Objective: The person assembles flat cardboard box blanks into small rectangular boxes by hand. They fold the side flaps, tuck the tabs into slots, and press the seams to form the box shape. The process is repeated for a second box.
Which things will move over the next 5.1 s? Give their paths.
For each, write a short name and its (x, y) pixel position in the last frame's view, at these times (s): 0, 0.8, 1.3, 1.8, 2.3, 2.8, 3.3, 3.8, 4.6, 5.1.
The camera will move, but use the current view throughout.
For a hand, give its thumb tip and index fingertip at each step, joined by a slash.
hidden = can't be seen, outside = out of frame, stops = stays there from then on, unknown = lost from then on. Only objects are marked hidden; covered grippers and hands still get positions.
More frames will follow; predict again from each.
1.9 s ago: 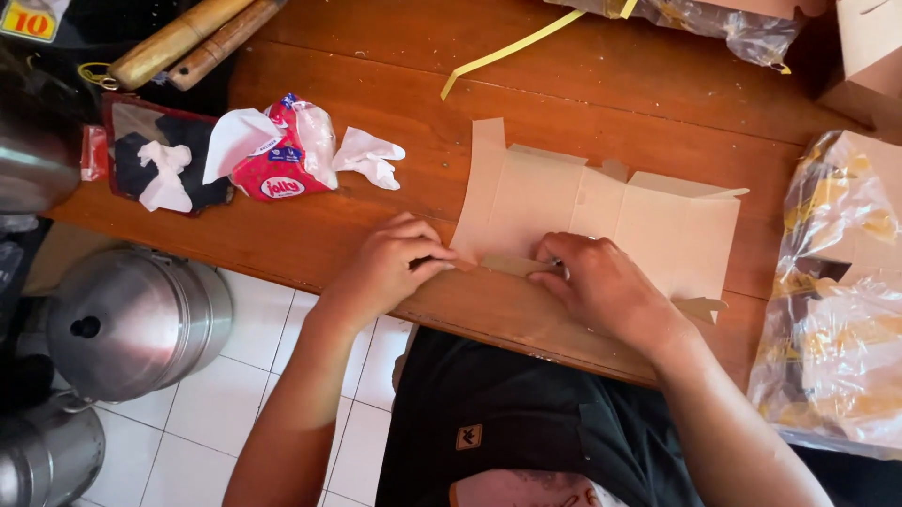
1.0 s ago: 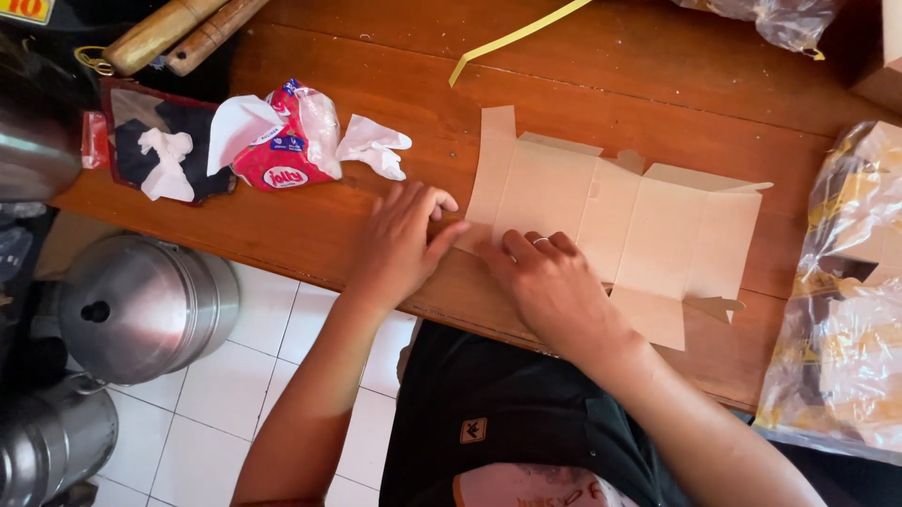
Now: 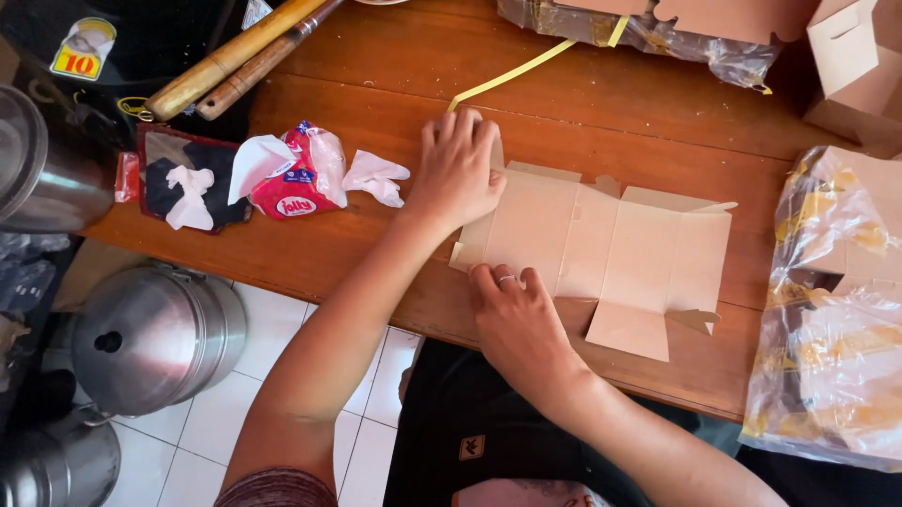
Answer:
brown cardboard folding box: (592, 246) (596, 248) (595, 251) (620, 196) (596, 211) (606, 222) (601, 212) (604, 201) (589, 239) (581, 253)
left hand: (489, 179)/(489, 141) (496, 211)/(503, 180) (498, 258)/(503, 234) (579, 380)/(601, 295) (515, 308)/(543, 269) (515, 307)/(535, 262) (526, 295)/(526, 284) (594, 291)/(569, 255) (468, 295)/(522, 262) (500, 300)/(520, 280)
right hand: (492, 315)/(481, 288) (487, 314)/(481, 291) (652, 212)/(665, 143) (700, 249)/(707, 236) (673, 351)/(623, 283) (645, 339)/(635, 331) (622, 322)/(624, 313) (598, 295)/(661, 254) (677, 355)/(675, 362) (652, 385)/(629, 317)

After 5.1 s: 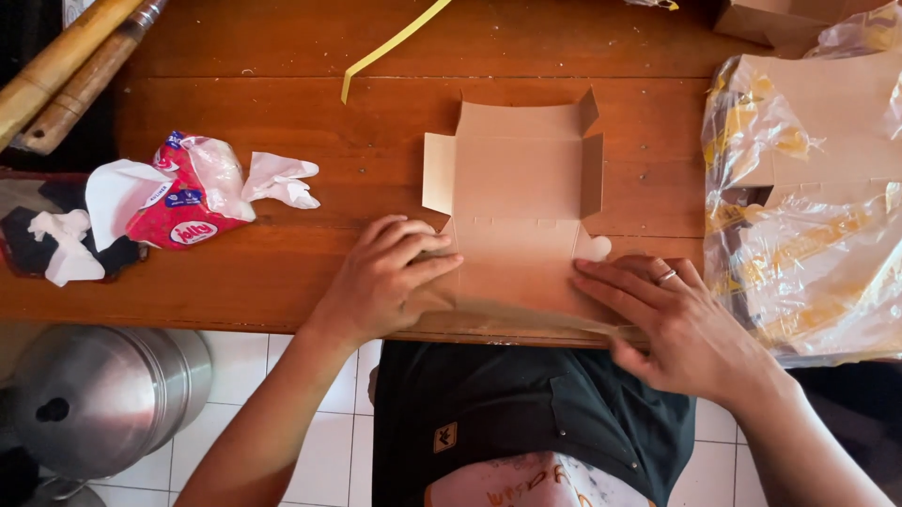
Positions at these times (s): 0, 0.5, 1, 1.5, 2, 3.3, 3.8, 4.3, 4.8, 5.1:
brown cardboard folding box: (517, 218) (526, 193) (521, 191) (530, 258) (529, 243) (547, 146) (510, 225) (507, 220) (507, 244) (506, 252)
left hand: (444, 285)/(460, 260) (475, 243)/(420, 214) (470, 242)/(395, 193) (438, 264)/(474, 251) (443, 261)/(466, 247) (454, 209)/(433, 182) (376, 174)/(383, 167) (449, 126)/(446, 75) (463, 151)/(468, 147) (513, 186)/(520, 149)
right hand: (610, 339)/(576, 275) (578, 255)/(623, 252) (566, 274)/(632, 226) (586, 308)/(599, 303) (611, 349)/(605, 246) (607, 217)/(656, 173) (685, 226)/(650, 231) (573, 127)/(579, 99) (587, 152)/(577, 145) (543, 186)/(533, 151)

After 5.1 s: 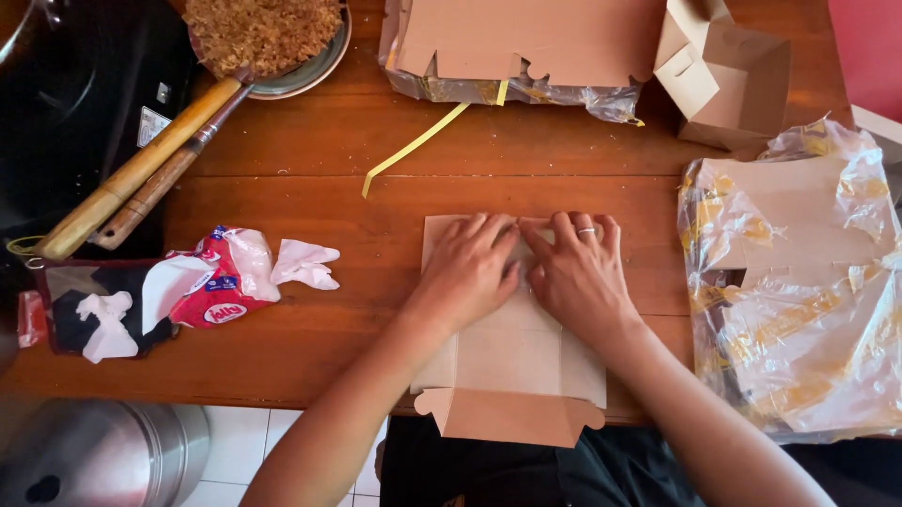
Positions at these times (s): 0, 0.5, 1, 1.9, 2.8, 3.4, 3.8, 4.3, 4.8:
brown cardboard folding box: (510, 327) (516, 321) (535, 295) (584, 242) (499, 268) (504, 270) (509, 270) (522, 274) (511, 279)
left hand: (514, 268)/(519, 236) (465, 256)/(431, 206) (501, 264)/(485, 221) (528, 325)/(530, 320) (532, 318)/(525, 328) (536, 316)/(548, 314) (533, 321)/(543, 314) (530, 313)/(535, 300) (551, 318)/(562, 306)
right hand: (541, 267)/(531, 237) (567, 260)/(617, 200) (595, 233)/(624, 191) (591, 323)/(622, 270) (580, 345)/(544, 318) (568, 342)/(558, 308) (565, 337)/(554, 321) (571, 326)/(562, 315) (563, 326)/(578, 286)

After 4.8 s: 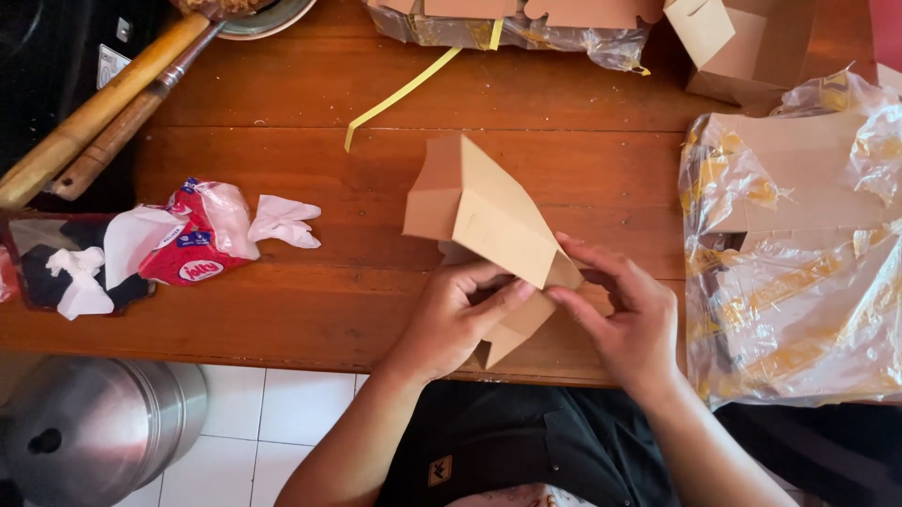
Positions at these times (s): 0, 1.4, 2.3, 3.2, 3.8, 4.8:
brown cardboard folding box: (496, 242) (464, 233) (476, 236) (475, 261) (570, 232) (507, 259)
left hand: (535, 282)/(548, 270) (494, 229)/(504, 228) (538, 282)/(527, 268) (518, 275)/(512, 268) (606, 326)/(596, 282) (578, 286)/(575, 284)
right hand: (548, 291)/(566, 251) (509, 336)/(532, 268) (554, 284)/(573, 282) (559, 292)/(559, 268) (631, 277)/(653, 264) (593, 281)/(594, 270)

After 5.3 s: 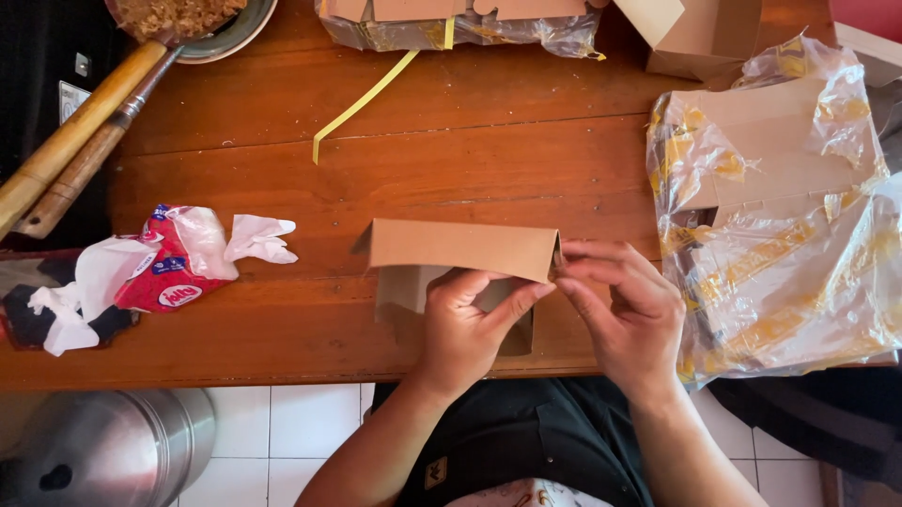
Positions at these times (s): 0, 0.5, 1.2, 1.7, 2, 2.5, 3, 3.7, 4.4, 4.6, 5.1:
brown cardboard folding box: (462, 268) (462, 259) (507, 252) (473, 247) (483, 281) (507, 293) (528, 285) (525, 282) (525, 284) (511, 280) (474, 270)
left hand: (551, 286)/(538, 271) (539, 278)/(543, 265) (435, 285)/(390, 273) (403, 261)/(376, 225) (440, 265)/(409, 222) (457, 290)/(447, 287) (480, 299)/(482, 283) (488, 300)/(484, 285) (506, 306)/(482, 248) (491, 280)/(452, 229) (386, 221)/(378, 174)
right hand: (555, 278)/(562, 267) (545, 273)/(547, 270) (616, 202)/(636, 203) (544, 228)/(564, 193) (489, 283)/(557, 219) (529, 290)/(549, 268) (522, 292)/(528, 287) (546, 287)/(550, 278) (520, 297)/(515, 281) (507, 274)/(511, 279) (630, 253)/(648, 225)

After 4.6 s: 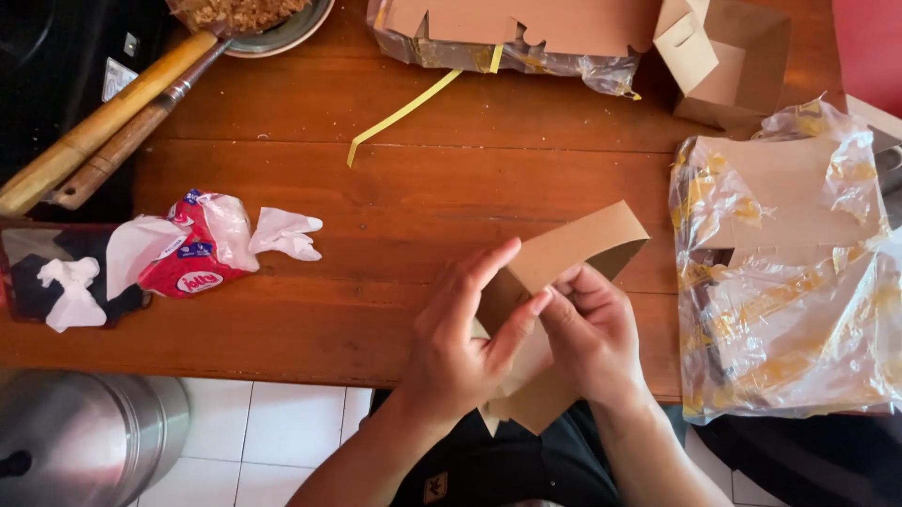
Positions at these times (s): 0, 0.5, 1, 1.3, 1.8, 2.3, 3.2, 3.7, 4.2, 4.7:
brown cardboard folding box: (552, 299) (513, 286) (558, 272) (543, 277) (498, 271) (464, 258) (495, 247) (497, 248) (486, 225) (498, 211)
left hand: (539, 296)/(509, 244) (429, 230)/(431, 183) (519, 339)/(487, 222) (483, 360)/(472, 292) (475, 309)/(447, 314) (500, 296)/(500, 278) (528, 244)/(520, 252) (522, 247)/(514, 262) (510, 229)/(520, 208) (505, 283)/(500, 279)
right hand: (542, 293)/(544, 299) (666, 284)/(687, 259) (632, 244)/(616, 254) (594, 231)/(587, 223) (563, 340)/(539, 295) (533, 316)/(576, 300) (559, 270)/(558, 257) (584, 273)/(547, 267) (538, 290)/(526, 266) (532, 299)/(549, 291)

